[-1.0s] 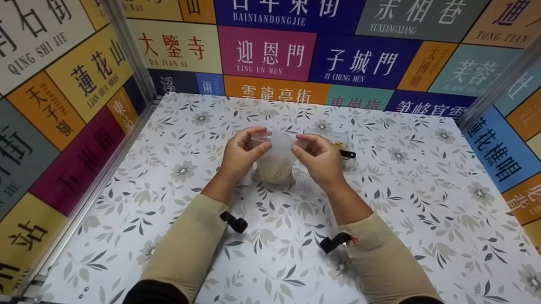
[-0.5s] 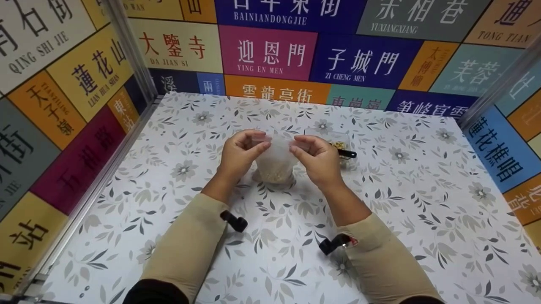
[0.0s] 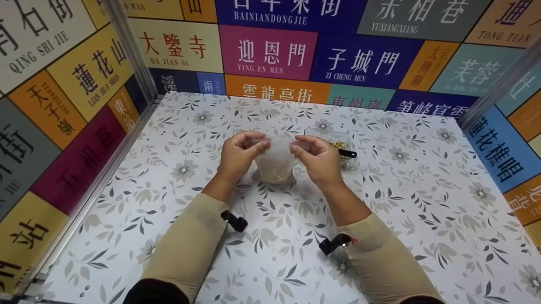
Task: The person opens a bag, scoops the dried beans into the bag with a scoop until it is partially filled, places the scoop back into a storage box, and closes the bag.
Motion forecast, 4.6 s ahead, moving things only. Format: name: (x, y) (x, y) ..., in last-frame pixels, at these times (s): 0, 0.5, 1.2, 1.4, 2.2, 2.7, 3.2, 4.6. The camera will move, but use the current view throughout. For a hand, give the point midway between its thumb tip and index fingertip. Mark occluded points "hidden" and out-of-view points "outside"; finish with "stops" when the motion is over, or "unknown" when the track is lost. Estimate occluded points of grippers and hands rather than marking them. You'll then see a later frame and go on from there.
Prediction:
left hand: (272, 135) (273, 136) (278, 136) (278, 137) (279, 138) (286, 140) (286, 139) (263, 126)
right hand: (299, 139) (298, 140) (296, 141) (296, 141) (295, 141) (292, 143) (292, 142) (311, 130)

